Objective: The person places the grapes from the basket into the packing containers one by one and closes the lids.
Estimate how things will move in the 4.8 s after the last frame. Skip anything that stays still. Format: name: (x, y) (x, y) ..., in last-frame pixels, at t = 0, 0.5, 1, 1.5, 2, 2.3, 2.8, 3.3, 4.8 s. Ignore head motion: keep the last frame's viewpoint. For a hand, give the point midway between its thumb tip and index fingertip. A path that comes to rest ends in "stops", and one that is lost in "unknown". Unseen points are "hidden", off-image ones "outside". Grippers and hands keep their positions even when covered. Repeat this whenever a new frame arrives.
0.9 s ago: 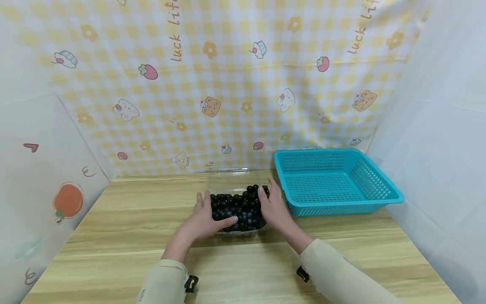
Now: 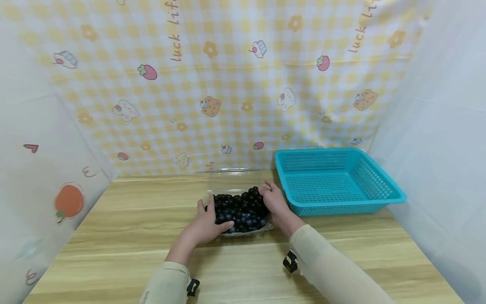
clear plastic clamshell container: (236, 206) (236, 206) (236, 206) (235, 205) (234, 206) (233, 207) (233, 204) (234, 214) (234, 216)
left hand: (218, 208) (219, 208) (218, 208) (202, 181) (204, 186) (203, 186) (189, 175) (194, 199) (195, 234)
right hand: (260, 184) (259, 187) (260, 186) (259, 184) (257, 184) (257, 183) (264, 175) (264, 192) (263, 235)

